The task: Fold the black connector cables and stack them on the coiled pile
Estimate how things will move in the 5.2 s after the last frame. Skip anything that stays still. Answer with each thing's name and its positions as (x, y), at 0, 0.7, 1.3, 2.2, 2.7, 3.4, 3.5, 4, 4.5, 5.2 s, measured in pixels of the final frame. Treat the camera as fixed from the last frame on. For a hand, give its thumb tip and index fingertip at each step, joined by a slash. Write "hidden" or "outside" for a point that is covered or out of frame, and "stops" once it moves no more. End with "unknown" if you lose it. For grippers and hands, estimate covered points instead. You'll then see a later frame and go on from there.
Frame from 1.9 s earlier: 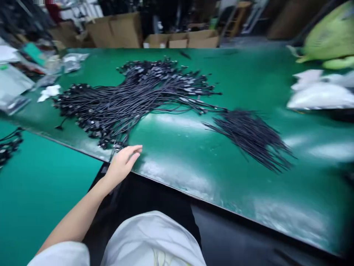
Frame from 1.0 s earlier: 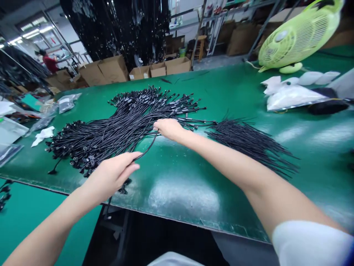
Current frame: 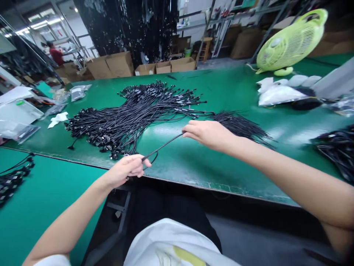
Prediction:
black connector cable: (161, 147) (175, 159) (179, 166) (195, 170) (192, 191) (177, 157) (187, 155) (180, 161) (176, 171) (181, 158)
black twist tie: hidden hidden hidden hidden hidden hidden (206, 147) (176, 167) (177, 165) (178, 163)
left hand: (142, 157)/(149, 164) (169, 165)/(171, 173) (174, 167)/(174, 177) (181, 178)/(179, 190) (184, 191)/(180, 198) (176, 161)/(177, 169) (183, 160)/(183, 167) (178, 168)/(179, 161) (180, 178)/(176, 167) (181, 175)/(180, 157)
right hand: (183, 136)/(184, 135) (178, 161)/(178, 158) (182, 151)/(176, 157) (185, 183)/(180, 179) (197, 199)/(198, 201) (233, 127)/(229, 129) (212, 144)/(209, 147) (180, 176)/(178, 178) (180, 183)/(178, 182) (183, 169)/(182, 172)

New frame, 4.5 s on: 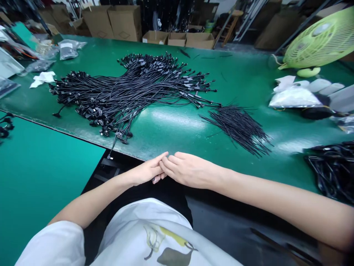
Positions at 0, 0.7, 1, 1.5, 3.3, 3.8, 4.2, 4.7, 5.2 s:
black connector cable: (168, 157) (175, 145) (169, 143) (168, 157) hidden hidden hidden hidden hidden
black connector cable: hidden hidden hidden hidden hidden hidden (146, 103) (118, 56) (99, 61)
black twist tie: (169, 152) (171, 150) (170, 143) (169, 156) hidden hidden hidden hidden hidden
left hand: (170, 165)/(168, 153) (171, 162)/(174, 145) (165, 135)/(174, 137) (168, 141)/(168, 158) unknown
right hand: (169, 170)/(167, 169) (174, 157)/(173, 159) (173, 142)/(173, 152) (175, 155)/(175, 163) unknown

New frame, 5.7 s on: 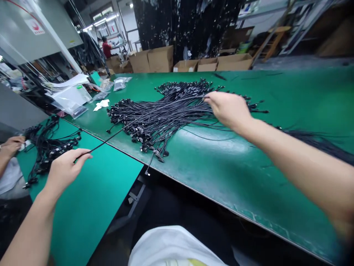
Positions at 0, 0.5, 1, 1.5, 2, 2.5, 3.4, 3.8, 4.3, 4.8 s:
black connector cable: (152, 115) (176, 167) (179, 145) (184, 141) (185, 138) (200, 175) (202, 189) (206, 190) (209, 193) (190, 164)
left hand: (89, 154)/(91, 154) (172, 173)/(176, 175) (153, 148)/(160, 145) (167, 147)/(170, 151) (149, 147)/(156, 144) (195, 181)/(199, 188) (206, 199)/(202, 204) (207, 197)/(208, 208) (212, 194)/(211, 200) (194, 165)/(196, 173)
right hand: (204, 107)/(204, 111) (186, 163)/(192, 162) (214, 177)/(214, 179) (239, 163)/(238, 173) (256, 162)/(258, 168) (210, 179)/(212, 192) (213, 166)/(195, 171) (224, 164)/(200, 167) (211, 161)/(205, 169) (196, 181)/(198, 159)

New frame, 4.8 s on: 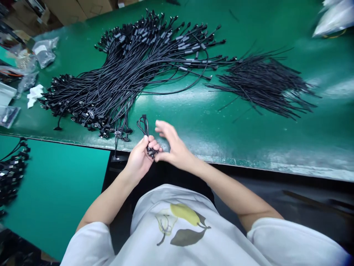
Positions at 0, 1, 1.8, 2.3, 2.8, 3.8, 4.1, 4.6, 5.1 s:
black connector cable: (147, 137) (168, 155) (168, 153) (130, 123) (156, 162) (130, 125) (160, 153) (159, 148) (172, 166)
left hand: (152, 135)/(154, 144) (171, 171)/(173, 158) (164, 160)/(168, 145) (54, 137)/(56, 140) (140, 169)/(149, 177) (87, 139)/(90, 120) (155, 163)/(164, 162) (156, 150)/(161, 163) (173, 175)/(173, 183)
right hand: (153, 153)/(152, 128) (183, 150)/(172, 151) (169, 152)/(169, 152) (193, 133)/(189, 135) (169, 155)/(176, 153) (204, 133)/(200, 133) (174, 175)/(181, 176) (170, 136)/(167, 147) (174, 138)/(165, 151)

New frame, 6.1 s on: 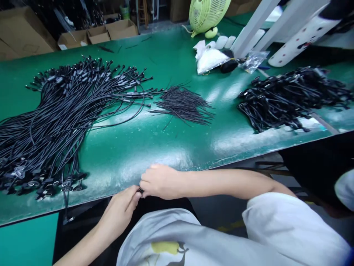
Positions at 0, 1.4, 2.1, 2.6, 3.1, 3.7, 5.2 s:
black connector cable: (141, 191) (136, 164) (138, 175) (114, 178) (117, 185) (114, 174) (138, 171)
black twist tie: hidden (129, 174) (120, 176) (112, 178) (117, 184) (115, 178) (138, 177)
left hand: (139, 192)/(137, 202) (130, 180)/(135, 176) (133, 197)/(135, 198) (99, 177)/(118, 175) (109, 193)/(120, 184) (122, 184)/(126, 181) (138, 180)/(142, 175)
right hand: (142, 190)/(146, 183) (134, 187)/(130, 184) (134, 195)/(143, 189) (120, 173)/(125, 176) (120, 184)/(127, 188) (128, 185)/(130, 180) (138, 171)/(147, 166)

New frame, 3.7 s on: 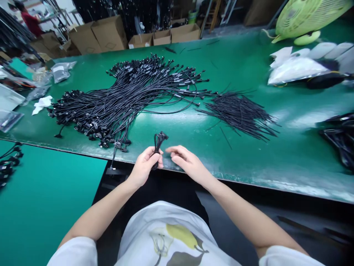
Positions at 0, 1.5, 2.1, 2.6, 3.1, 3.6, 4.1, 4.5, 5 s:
black connector cable: (158, 147) (176, 154) (185, 154) (249, 150) outside hidden hidden hidden hidden
black connector cable: (163, 112) (163, 112) (163, 112) (163, 112) (163, 112) (163, 112) (163, 112) (163, 112) (144, 94)
black twist tie: (158, 150) (175, 159) (183, 157) hidden hidden hidden hidden hidden hidden
left hand: (163, 156)/(164, 157) (175, 161)/(178, 160) (182, 158)/(180, 169) (195, 163)/(192, 160) (167, 157)/(167, 158) (159, 155)/(159, 154) (150, 160)/(154, 159) (123, 160)/(115, 146) (124, 121)/(116, 108)
right hand: (167, 159)/(167, 158) (179, 152)/(185, 154) (192, 142)/(183, 143) (263, 129)/(237, 140) outside (253, 149)/(245, 143) (254, 151)/(244, 147) (172, 120)/(170, 117) (160, 89)/(155, 93)

